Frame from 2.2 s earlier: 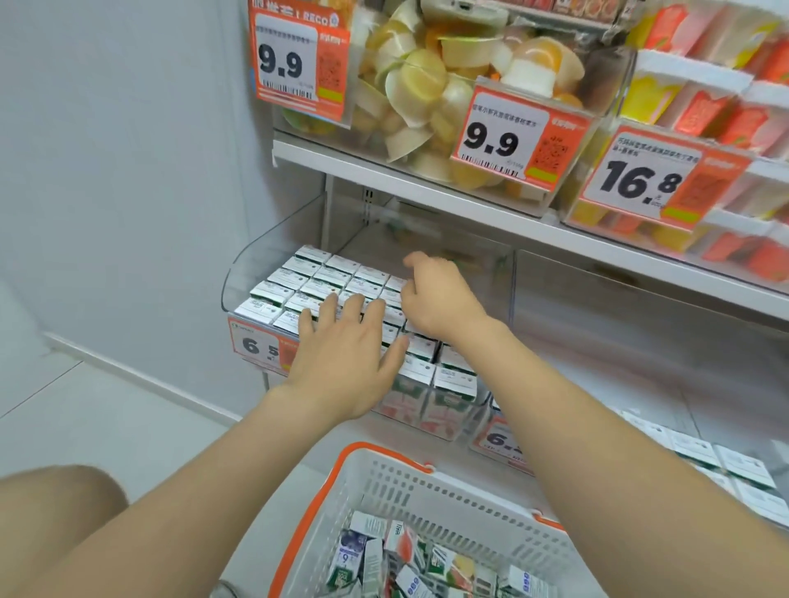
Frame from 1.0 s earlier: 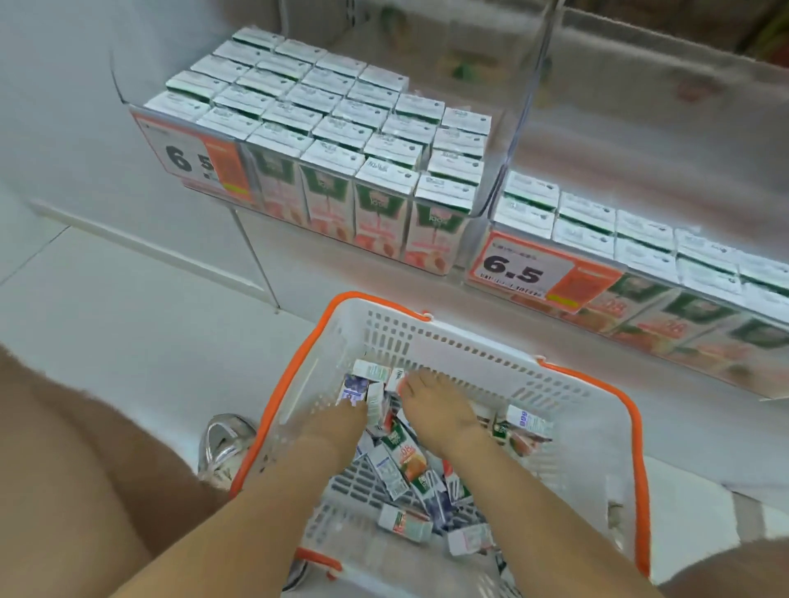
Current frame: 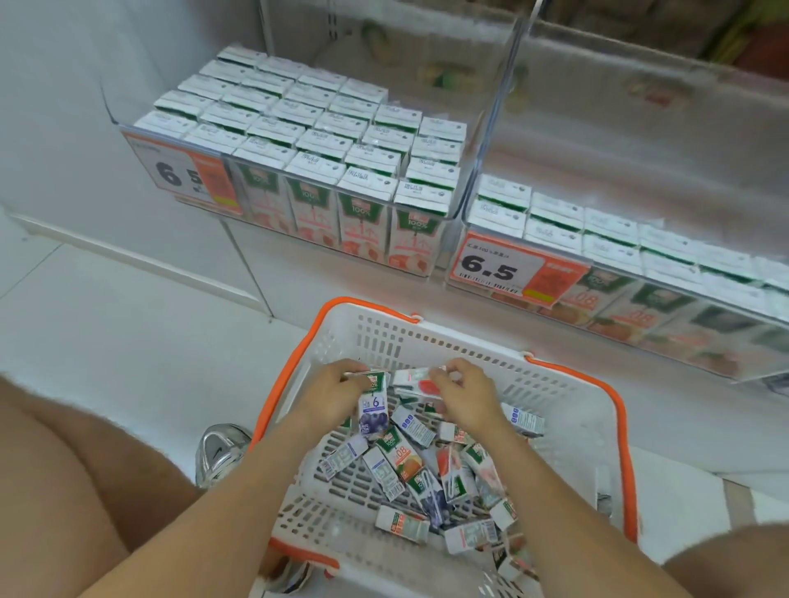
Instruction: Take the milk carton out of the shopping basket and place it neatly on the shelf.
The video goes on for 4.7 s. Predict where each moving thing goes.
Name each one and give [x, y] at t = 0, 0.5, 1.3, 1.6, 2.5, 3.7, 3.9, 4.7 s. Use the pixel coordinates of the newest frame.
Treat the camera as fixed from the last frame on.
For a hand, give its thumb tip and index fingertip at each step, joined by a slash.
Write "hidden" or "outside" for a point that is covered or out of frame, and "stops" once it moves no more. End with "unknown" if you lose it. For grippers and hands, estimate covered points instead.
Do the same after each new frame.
purple grape drink carton: [374, 404] [378, 364] [377, 203] [331, 91] [375, 75] outside outside hidden
pink peach drink carton: [417, 383] [421, 361] [461, 237] [461, 43] hidden hidden hidden [407, 98]
left hand: [367, 380]/[371, 375] [366, 339]/[372, 350] [403, 129]/[406, 107] [329, 42]/[315, 5] [353, 43]/[356, 4] outside outside [696, 418]/[695, 415]
right hand: [430, 370]/[434, 373] [434, 381]/[422, 378] [459, 232]/[483, 169] [438, 71]/outside outside outside outside [741, 430]/[779, 459]

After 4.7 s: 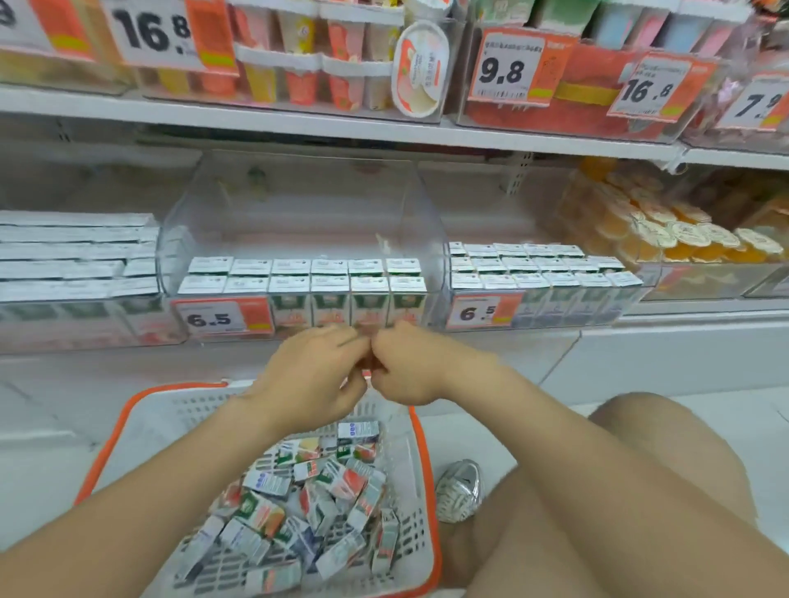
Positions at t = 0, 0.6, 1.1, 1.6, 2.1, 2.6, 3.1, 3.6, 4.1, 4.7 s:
purple grape drink carton: hidden hidden hidden [275, 474] [248, 426] [158, 339] [79, 260] [90, 238] [373, 236] [598, 205]
orange drink carton: hidden hidden [348, 457] [318, 442] [303, 426] [237, 346] [209, 229] [214, 252] stops
left hand: [355, 371]/[360, 369] [253, 482]/[262, 481] [242, 513]/[266, 468] [272, 475]/[274, 462] [245, 412]/[240, 403] [194, 303]/[194, 293] [112, 234]/[99, 219] [120, 207]/[106, 199] [354, 226]/[355, 205] [508, 265]/[506, 257]
right hand: [383, 367]/[390, 374] [367, 470]/[362, 474] [362, 510]/[357, 499] [320, 457]/[325, 442] [287, 419]/[299, 406] [224, 326]/[238, 306] [204, 233]/[202, 206] [194, 208]/[189, 209] [372, 208]/[360, 199] [590, 216]/[613, 190]

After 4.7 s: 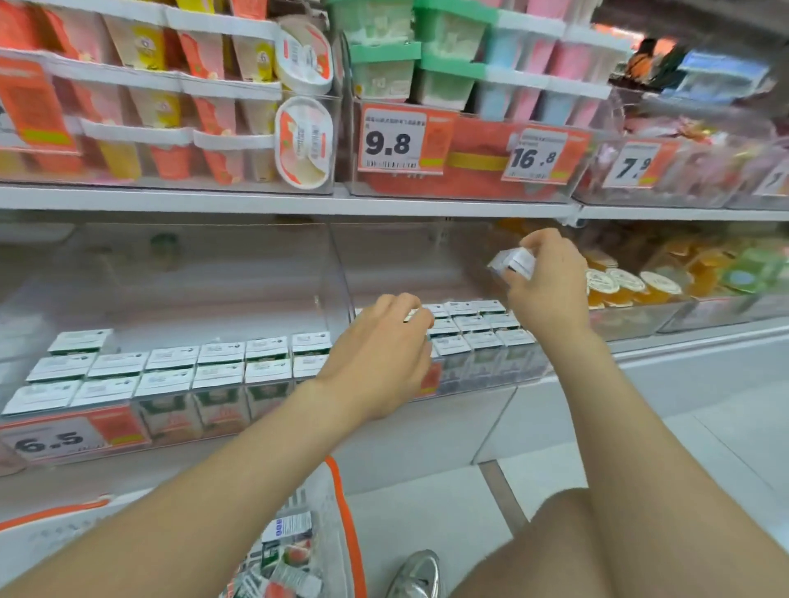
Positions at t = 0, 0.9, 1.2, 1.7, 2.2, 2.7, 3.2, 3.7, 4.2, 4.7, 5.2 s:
purple grape drink carton: [513, 264] [515, 308] [515, 308] hidden hidden hidden hidden hidden hidden hidden hidden
purple grape drink carton: outside outside outside outside outside outside [119, 590] [27, 539] outside outside outside
pink peach drink carton: outside outside outside outside outside [236, 595] [202, 566] [154, 535] outside outside outside
left hand: [426, 335]/[426, 323] [381, 369]/[387, 362] [250, 509]/[254, 503] outside outside outside [128, 541]/[129, 545] [34, 502]/[80, 474] outside outside outside
right hand: [508, 273]/[525, 247] [440, 328]/[425, 343] [298, 492]/[308, 506] [285, 552]/[276, 565] outside/[243, 576] [221, 562]/[230, 567] [170, 535]/[173, 527] [80, 575]/[113, 509] outside outside outside

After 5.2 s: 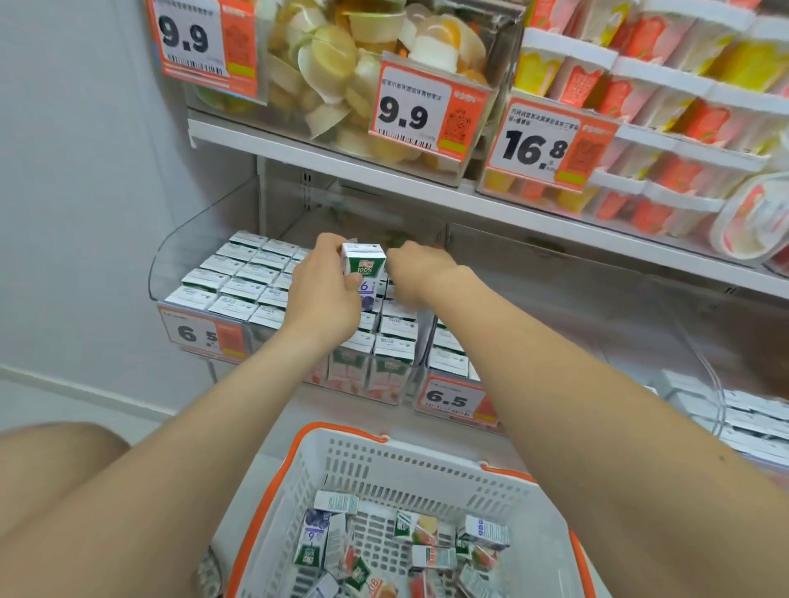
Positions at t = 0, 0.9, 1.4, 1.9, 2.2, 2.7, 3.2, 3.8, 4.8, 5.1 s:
purple grape drink carton: [365, 274] [652, 345] outside [712, 362] [722, 380] [722, 380] hidden hidden hidden hidden
pink peach drink carton: [413, 264] [419, 284] stops
orange drink carton: outside outside outside outside outside outside outside outside [462, 526] [492, 474]
orange drink carton: outside outside outside outside outside outside outside outside [505, 516] [556, 456]
left hand: [349, 272]/[347, 249] [591, 314]/[583, 296] [753, 391]/[722, 351] [747, 423]/[696, 358] [746, 433]/[710, 370] [569, 522]/[583, 524] outside outside [488, 463]/[479, 499] [521, 417]/[505, 430]
right hand: [410, 277]/[398, 275] [612, 316]/[621, 301] outside [689, 367]/[666, 342] [712, 372]/[688, 347] [629, 540]/[613, 549] outside outside [501, 530]/[497, 493] [529, 433]/[525, 418]

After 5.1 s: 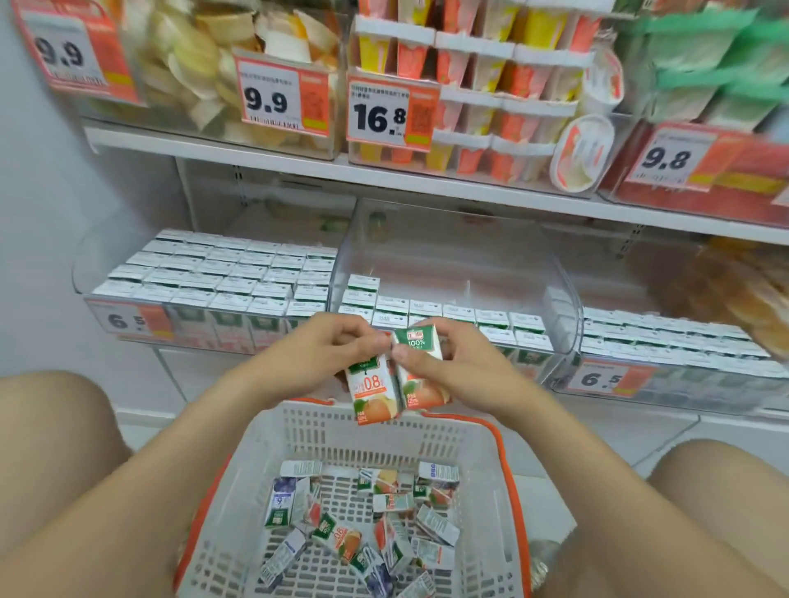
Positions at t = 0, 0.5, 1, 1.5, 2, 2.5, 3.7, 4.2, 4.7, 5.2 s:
orange drink carton: [371, 388] [358, 281] [378, 269] [439, 271] [421, 293] stops
orange drink carton: [420, 366] [421, 270] [406, 280] [393, 288] stops
orange drink carton: [337, 536] [337, 536] [337, 536] [337, 536] [337, 536] [337, 536] [337, 536] [348, 517] [376, 458] [439, 391]
purple grape drink carton: [438, 472] [438, 472] [438, 472] [438, 472] [438, 472] [438, 472] [424, 481] [412, 486] [409, 457] [479, 394]
left hand: [389, 339]/[385, 355] [367, 250]/[365, 258] [390, 237]/[380, 239] [413, 325]/[405, 299] [411, 332]/[399, 307] [407, 381]/[389, 381] [303, 531]/[331, 509] [335, 540]/[344, 503] [385, 446]/[386, 426] [459, 369]/[449, 347]
right hand: [395, 350]/[401, 343] [410, 271]/[417, 252] [400, 260]/[384, 232] [432, 277]/[432, 244] [425, 292]/[420, 280] [427, 383]/[428, 396] [453, 496]/[437, 467] [411, 482]/[423, 480] [419, 466]/[422, 448] [471, 364]/[479, 370]

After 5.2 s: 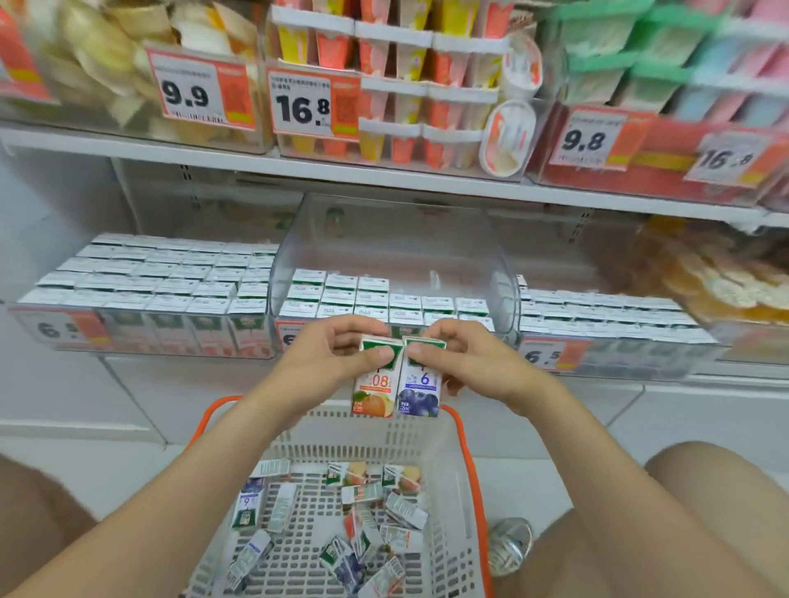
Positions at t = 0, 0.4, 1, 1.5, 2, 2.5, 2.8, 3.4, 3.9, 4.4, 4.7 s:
orange drink carton: [377, 376] [483, 293] [486, 286] [477, 288] [427, 269] [420, 277] [404, 288] [410, 285] stops
purple grape drink carton: [422, 377] [565, 279] [538, 280] [539, 280] [540, 280] [540, 280] [540, 280] [540, 280] hidden hidden hidden
pink peach drink carton: [361, 531] [361, 531] [361, 531] [361, 531] [361, 531] [361, 531] [361, 531] [361, 531] [361, 531] [355, 524] [341, 525]
left hand: [396, 353]/[389, 333] [491, 276]/[483, 256] [494, 275]/[475, 256] [475, 287]/[458, 260] [408, 254]/[411, 243] [395, 305]/[380, 293] [394, 307]/[378, 298] [314, 420]/[296, 432] [249, 499]/[251, 492] [251, 550]/[255, 518] [264, 535]/[249, 518]
right hand: [410, 348]/[421, 355] [571, 239]/[564, 246] [541, 282]/[535, 272] [523, 243]/[510, 239] [436, 247]/[432, 237] [419, 277]/[418, 266] [416, 286]/[406, 276] [348, 414]/[353, 428] [324, 471]/[323, 476] [351, 521]/[364, 512] [347, 536]/[347, 512]

